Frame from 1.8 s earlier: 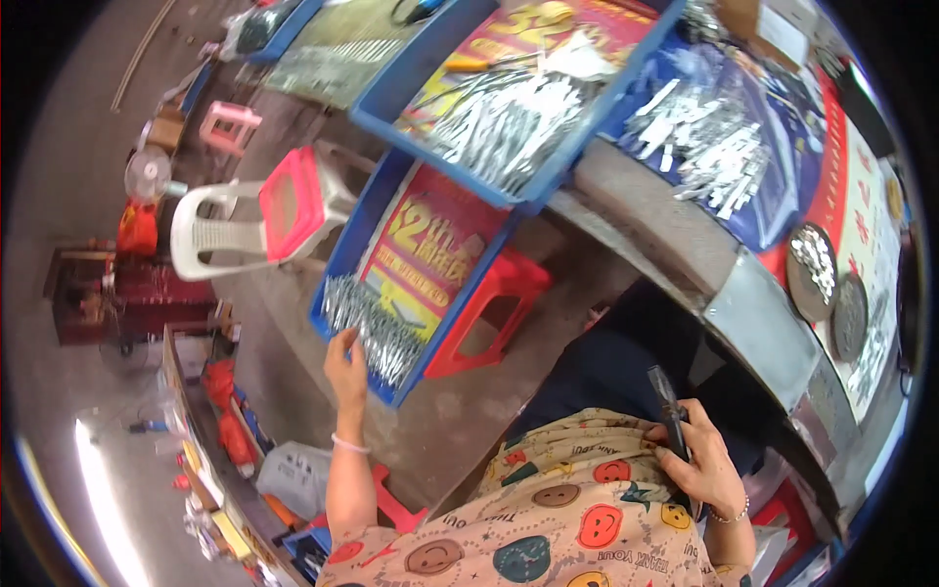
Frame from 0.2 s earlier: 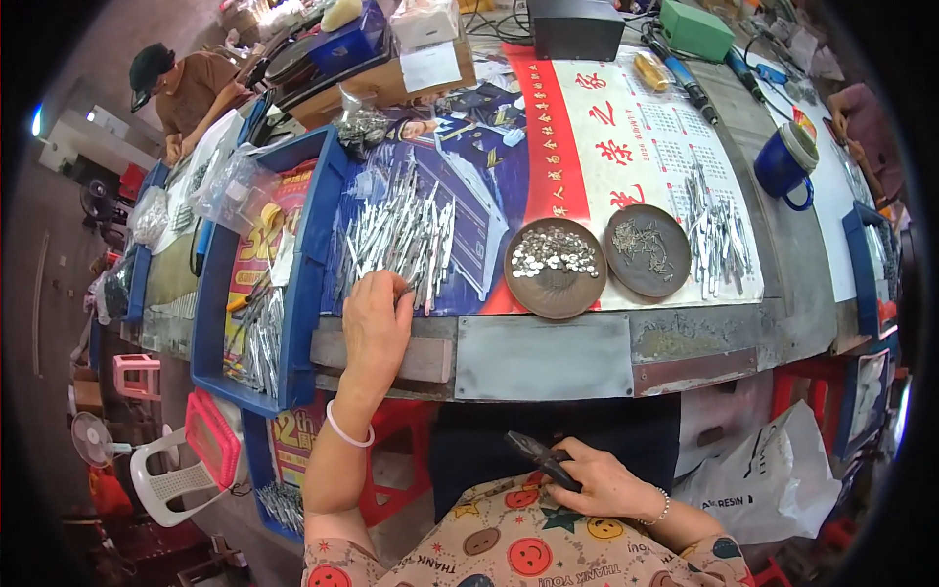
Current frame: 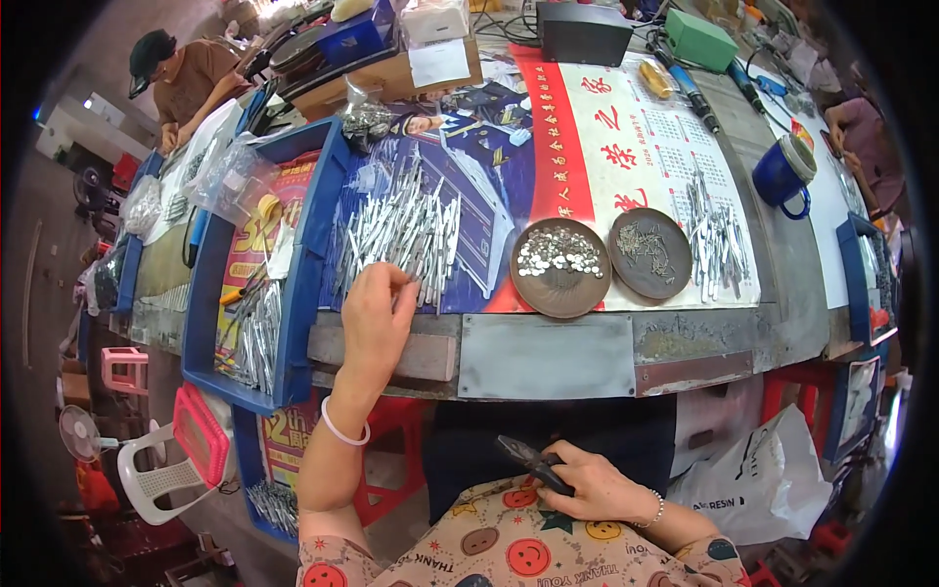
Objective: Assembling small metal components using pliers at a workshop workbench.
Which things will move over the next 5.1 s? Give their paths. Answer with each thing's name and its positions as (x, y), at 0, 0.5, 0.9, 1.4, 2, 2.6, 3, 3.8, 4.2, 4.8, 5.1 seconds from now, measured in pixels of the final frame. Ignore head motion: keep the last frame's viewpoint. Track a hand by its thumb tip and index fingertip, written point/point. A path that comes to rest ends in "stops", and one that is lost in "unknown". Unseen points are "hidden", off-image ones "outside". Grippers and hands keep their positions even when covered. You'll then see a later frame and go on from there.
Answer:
black-handled pliers: (536, 464) (533, 452) (551, 399) (523, 379) (552, 412) (523, 386) (530, 432) (527, 424) (525, 442) (523, 431) (523, 432)
thin silver metal strip: (408, 282) (403, 341) (441, 345) (441, 362) (448, 373) (424, 371) (450, 406) (469, 411) stops
left hand: (409, 286)/(398, 282) (413, 345)/(398, 322) (451, 354)/(444, 337) (453, 367)/(446, 351) (451, 375)/(445, 362) (426, 379)/(424, 372) (441, 406)/(449, 406) (465, 405)/(467, 406) stops
right hand: (544, 496)/(549, 485) (530, 486)/(533, 473) (534, 439)/(555, 425) (515, 419)/(535, 402) (503, 428)/(510, 398) (521, 434)/(535, 406) (556, 471)/(563, 444) (564, 450)/(572, 439) (549, 494)/(562, 474) (558, 465)/(569, 451) (564, 462)/(569, 451)

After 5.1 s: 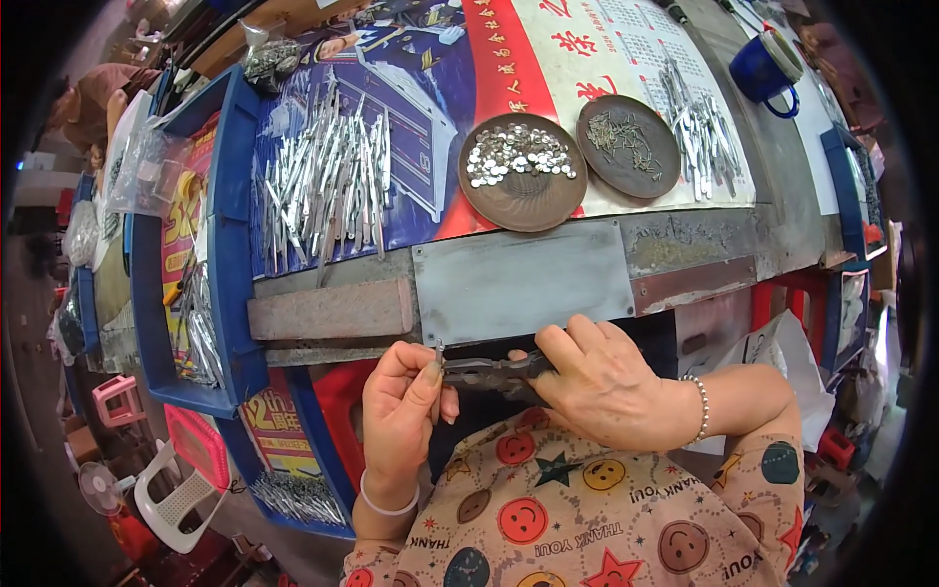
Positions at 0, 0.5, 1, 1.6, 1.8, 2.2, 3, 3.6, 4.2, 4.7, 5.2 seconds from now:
black-handled pliers: (509, 376) (512, 391) (545, 385) (501, 398) (495, 417) (555, 392) (513, 406) (547, 336) (504, 330) (505, 358) (519, 374)
thin silver metal strip: (440, 367) (444, 360) (294, 459) hidden hidden hidden hidden hidden hidden hidden hidden
thin silver metal strip: hidden hidden hidden hidden hidden hidden hidden (393, 298) (395, 311) (393, 346) (439, 365)
left hand: (431, 364)/(434, 366) (432, 362)/(434, 363) (300, 457)/(301, 454) (283, 507)/(282, 502) (276, 451)/(270, 443) (303, 189)/(301, 171) (247, 201)/(245, 186) (397, 301)/(393, 286) (391, 308)/(386, 301) (379, 352)/(394, 352) (430, 367)/(440, 366)
right hand: (563, 404)/(566, 391) (550, 446)/(544, 428) (571, 430)/(558, 406) (535, 434)/(535, 418) (522, 454)/(529, 432) (565, 431)/(567, 416) (538, 441)/(540, 421) (546, 383)/(541, 364) (482, 371)/(493, 342) (538, 408)/(545, 374) (562, 416)/(570, 389)

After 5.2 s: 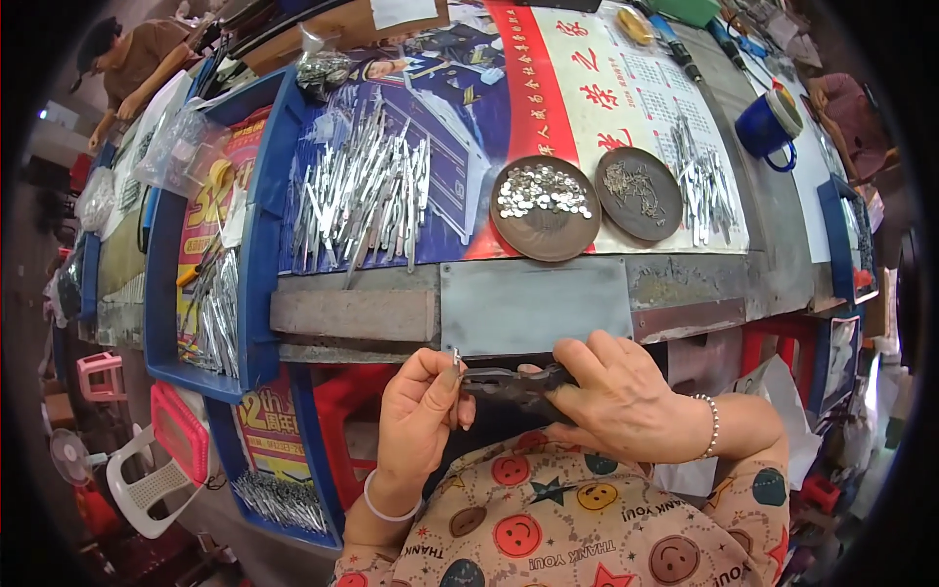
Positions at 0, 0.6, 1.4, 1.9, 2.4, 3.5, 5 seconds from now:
black-handled pliers: (525, 389) (531, 395) (524, 404) (522, 389) (524, 396) (512, 420) (533, 408)
thin silver metal strip: (456, 371) (462, 362) (459, 371) (460, 374) (465, 368) (243, 486) hidden
left hand: (448, 372)/(456, 372) (453, 359)/(457, 364) (449, 367)/(454, 371) (453, 371)/(456, 377) (456, 368)/(459, 375) (245, 487)/(245, 481) (454, 172)/(441, 165)
right hand: (562, 430)/(572, 404) (556, 464)/(555, 427) (549, 462)/(554, 428) (561, 419)/(567, 406) (552, 437)/(557, 411) (546, 455)/(546, 437) (552, 440)/(552, 425)

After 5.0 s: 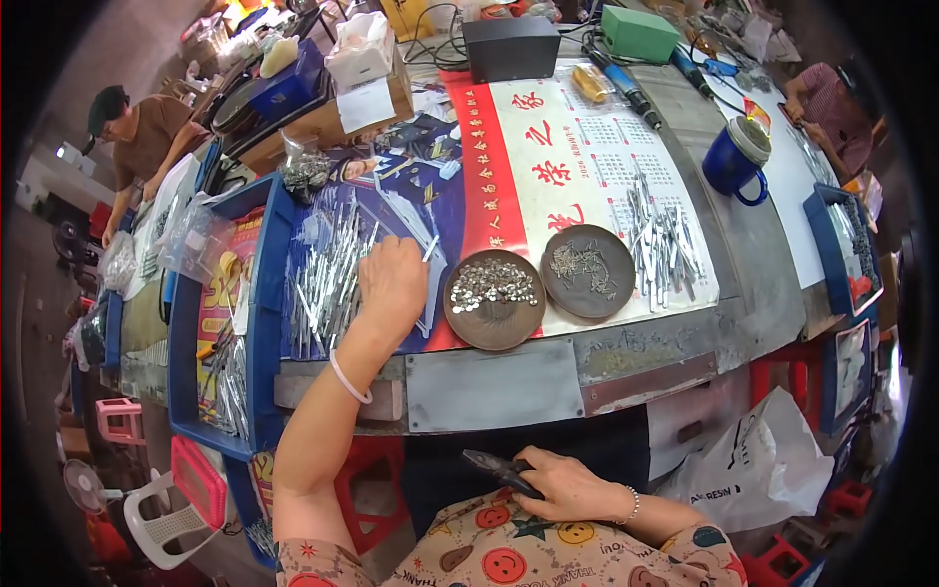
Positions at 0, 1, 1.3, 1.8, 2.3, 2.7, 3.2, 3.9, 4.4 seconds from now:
black-handled pliers: (503, 473) (495, 442) (463, 406) (445, 408) (475, 436) (488, 452) (491, 452) (483, 476) (486, 455)
thin silver metal strip: (428, 251) (367, 385) (383, 399) (382, 410) (380, 409) (409, 435) (425, 439) stops
left hand: (422, 266)/(409, 261) (362, 389)/(371, 378) (384, 401)/(384, 390) (382, 409)/(379, 400) (374, 418)/(381, 413) (401, 436)/(410, 434) (414, 439)/(423, 440) stops
right hand: (520, 501)/(523, 487) (490, 483)/(499, 466) (463, 448)/(477, 433) (446, 445)/(447, 426) (487, 479)/(496, 450) (512, 495)/(515, 465) (523, 494)/(531, 470) (500, 532)/(516, 513) (513, 493)/(523, 472)

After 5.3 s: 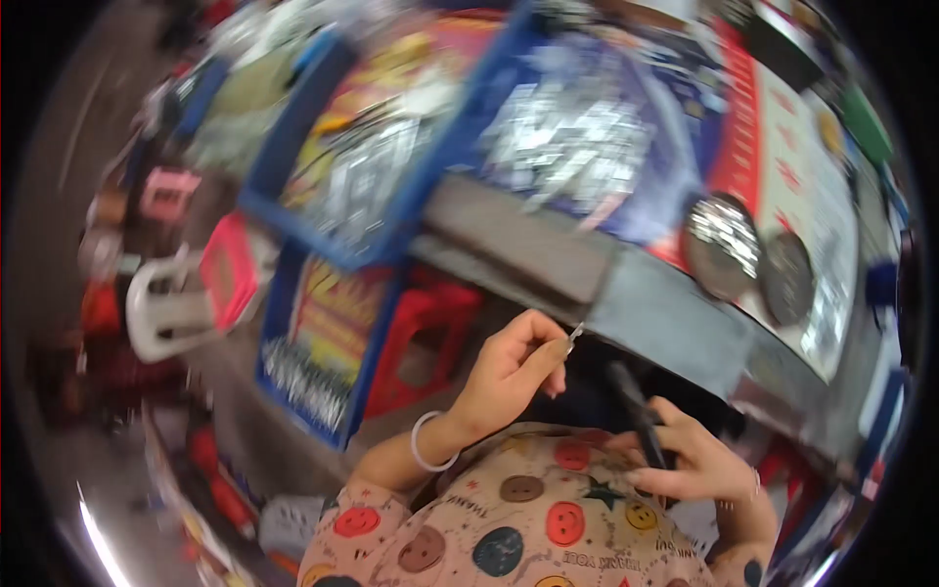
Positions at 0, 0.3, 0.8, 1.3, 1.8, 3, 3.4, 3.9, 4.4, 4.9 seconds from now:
black-handled pliers: (638, 415) (620, 419) (602, 422) (610, 432) (640, 424) (686, 333) (670, 358) (647, 388) (650, 383) (641, 401)
thin silver metal strip: (572, 338) (320, 364) (280, 373) hidden hidden hidden hidden hidden hidden hidden
thin silver metal strip: hidden hidden hidden hidden hidden (605, 292) (589, 284) (609, 339) (620, 340) (606, 340)
left hand: (559, 344)/(559, 346) (328, 363)/(329, 360) (288, 374)/(288, 369) (589, 255)/(599, 239) (627, 198)/(619, 184) (607, 291)/(605, 276) (576, 288)/(586, 286) (599, 338)/(603, 342) (613, 337)/(612, 341) (603, 335)/(602, 339)
right hand: (634, 489)/(620, 454) (629, 466)/(633, 448) (615, 463)/(619, 448) (614, 475)/(619, 457) (637, 465)/(637, 450) (671, 380)/(695, 357) (657, 412)/(682, 388) (649, 447)/(674, 425) (658, 437)/(681, 424) (631, 473)/(656, 445)

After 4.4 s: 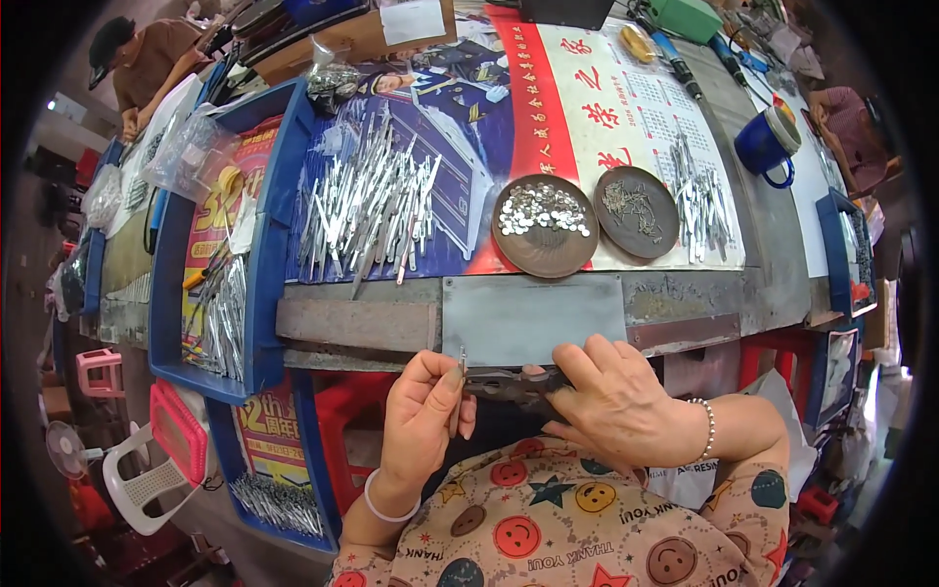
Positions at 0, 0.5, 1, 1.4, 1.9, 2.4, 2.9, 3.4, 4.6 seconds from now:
black-handled pliers: (524, 386) (525, 405) (517, 394) (518, 403) (528, 416) (492, 433) (493, 448) (557, 422) (533, 370)
thin silver metal strip: (462, 370) (455, 374) (455, 379) (458, 378) (368, 390) (269, 511) hidden hidden hidden
left hand: (453, 371)/(457, 374) (449, 372)/(453, 374) (450, 378)/(452, 380) (451, 379)/(453, 381) (363, 407)/(365, 407) (273, 512)/(273, 511) (289, 435)/(284, 427) (443, 189)/(429, 174) (418, 313)/(420, 296)
right hand: (562, 426)/(575, 406) (548, 469)/(566, 432) (547, 435)/(559, 411) (547, 442)/(556, 417) (549, 476)/(534, 454) (524, 467)/(528, 445) (524, 479)/(522, 459) (567, 457)/(565, 444) (531, 419)/(521, 405)

